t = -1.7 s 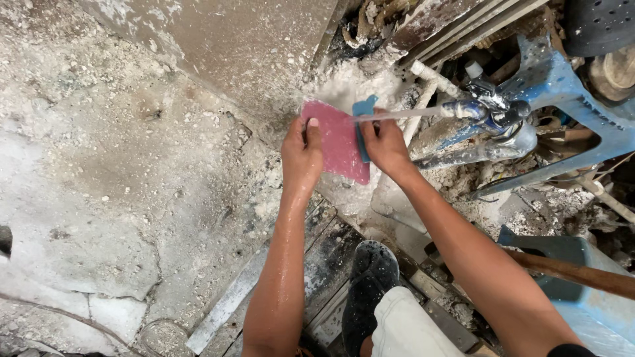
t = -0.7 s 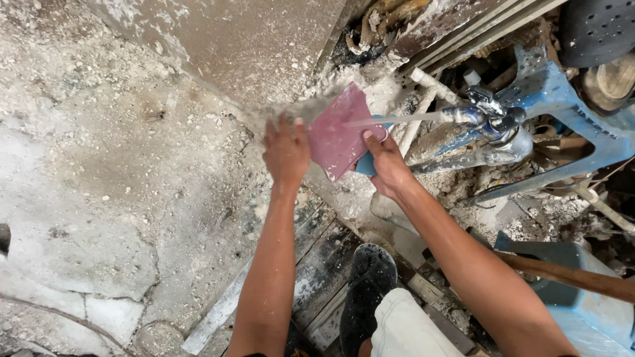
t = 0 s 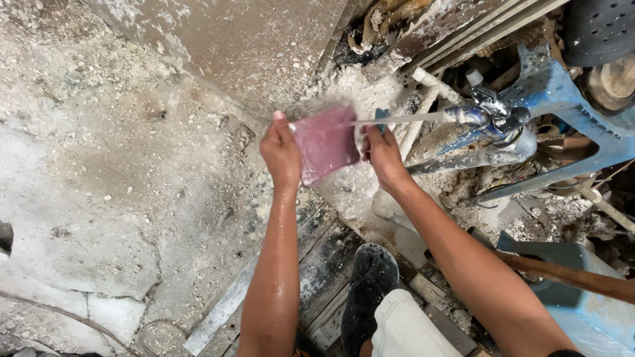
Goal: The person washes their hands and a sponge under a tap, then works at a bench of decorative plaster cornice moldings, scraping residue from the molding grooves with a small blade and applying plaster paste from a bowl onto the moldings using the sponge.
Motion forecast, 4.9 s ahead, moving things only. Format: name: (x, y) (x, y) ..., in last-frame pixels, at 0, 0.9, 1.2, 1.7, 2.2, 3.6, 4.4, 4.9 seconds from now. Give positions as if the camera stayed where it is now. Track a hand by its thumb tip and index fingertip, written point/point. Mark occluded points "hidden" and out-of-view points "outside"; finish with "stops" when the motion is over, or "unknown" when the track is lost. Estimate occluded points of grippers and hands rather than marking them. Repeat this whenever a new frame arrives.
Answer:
pink plastic scraper card: (324, 143) (340, 157) (337, 154) (344, 172) (345, 173) (338, 158) (313, 178) (296, 146)
narrow blue profile scraper: (381, 120) (379, 136) (361, 126) (332, 134) (337, 126) (355, 126) (338, 131) (347, 122)
plaster-spattered tap handle: (490, 102) (490, 102) (490, 102) (490, 102) (490, 102) (486, 104) (522, 126) hidden
left hand: (283, 118)/(297, 135) (305, 125)/(314, 128) (302, 121)/(317, 123) (316, 122)/(337, 128) (318, 120)/(338, 133) (473, 137)/(472, 95) (453, 188)/(469, 152) (331, 171)/(326, 136)
right hand: (372, 125)/(364, 132) (364, 134)/(371, 136) (359, 138)/(373, 120) (336, 145)/(337, 140) (335, 136)/(332, 127) (349, 150)/(374, 152) (333, 152)/(328, 144) (335, 132)/(330, 136)

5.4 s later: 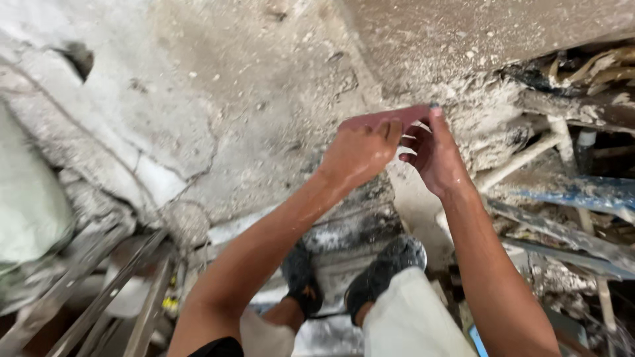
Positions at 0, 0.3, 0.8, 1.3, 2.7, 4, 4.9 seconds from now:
pink plastic scraper card: (382, 120) hidden outside outside hidden hidden hidden
narrow blue profile scraper: (433, 107) hidden outside outside hidden hidden hidden
right hand: (432, 113)/(414, 118) (440, 179)/(442, 153) outside unknown

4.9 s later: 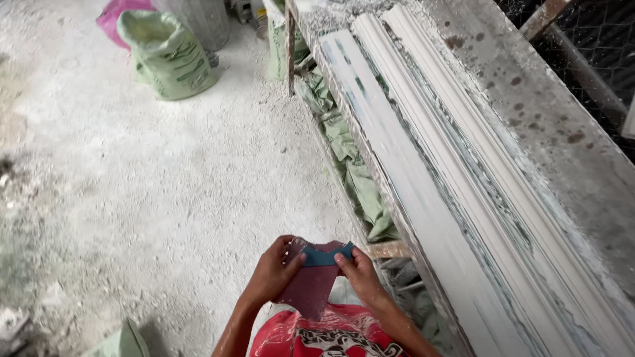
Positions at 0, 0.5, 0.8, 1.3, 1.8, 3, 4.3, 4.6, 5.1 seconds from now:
pink plastic scraper card: (312, 282) (312, 159) (303, 70) (340, 7) (352, 16) (376, 1) outside stops
narrow blue profile scraper: (325, 256) (327, 152) (342, 85) (378, 60) (350, 48) (383, 10) outside stops
white cloth: hidden hidden hidden hidden hidden outside outside outside (371, 36)
left hand: (304, 254)/(297, 238) (301, 147)/(298, 142) (288, 77)/(288, 75) (328, 17)/(329, 19) (335, 28)/(338, 25) (374, 22)/(371, 28) (398, 42)/(403, 49) outside (392, 1)/(402, 34)
right hand: (340, 254)/(335, 253) (338, 158)/(335, 164) (353, 89)/(350, 94) (391, 61)/(388, 66) (357, 44)/(356, 53) (389, 82)/(388, 83) outside (480, 10)/(467, 24) (365, 28)/(379, 6)

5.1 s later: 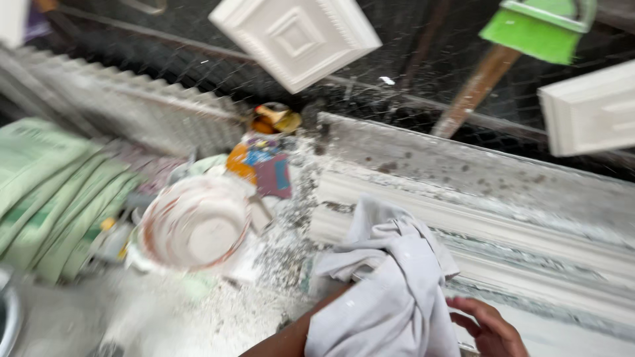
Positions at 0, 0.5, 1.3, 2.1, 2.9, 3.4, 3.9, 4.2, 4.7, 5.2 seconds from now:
white cloth: (387, 288) outside outside outside outside outside outside outside outside (288, 335)
left hand: (384, 249)/(399, 252) outside outside outside outside outside outside outside outside (291, 321)/(277, 307)
right hand: (441, 338)/(423, 299) outside (285, 299)/(277, 287) (230, 340)/outside outside outside outside outside outside outside

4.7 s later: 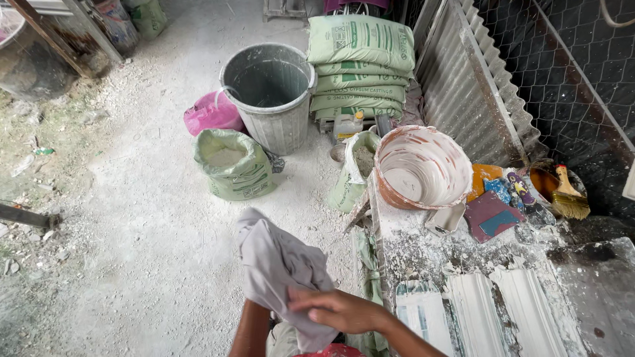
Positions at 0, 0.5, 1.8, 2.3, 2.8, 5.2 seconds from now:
white cloth: (283, 276) (367, 323) (304, 296) (268, 272) (313, 288) hidden
left hand: (277, 235)/(278, 224) (388, 324)/(393, 303) (315, 317)/(321, 304) (311, 315)/(317, 302) (311, 313)/(318, 301) outside/(498, 332)
right hand: (311, 319)/(292, 306) (307, 319)/(297, 305) (337, 290)/(329, 268) (265, 349)/(260, 307) (337, 280)/(336, 258) unknown

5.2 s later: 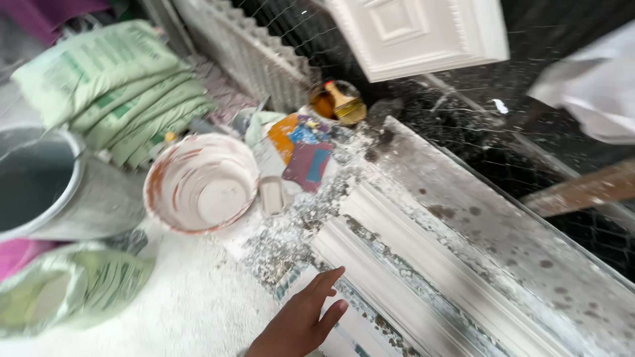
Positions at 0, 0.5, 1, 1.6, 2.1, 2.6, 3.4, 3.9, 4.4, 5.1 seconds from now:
plaster-coated orange bowl: (202, 183) (202, 183) (206, 187) (227, 206) (231, 203) (234, 174) (253, 94) (275, 116) (276, 124) (267, 107)
small gray rectangular tub: (273, 195) (273, 195) (273, 195) (290, 193) (252, 193) (215, 157) (246, 102) (274, 122) (278, 131) (267, 118)
left hand: (341, 303)/(338, 273) (262, 266)/(264, 252) (147, 190)/(156, 187) (185, 178)/(184, 186) (197, 182)/(192, 185) (197, 162)/(192, 167) (230, 113)/(231, 119) (264, 130)/(263, 135) (264, 135)/(258, 141) (308, 147)/(310, 142)

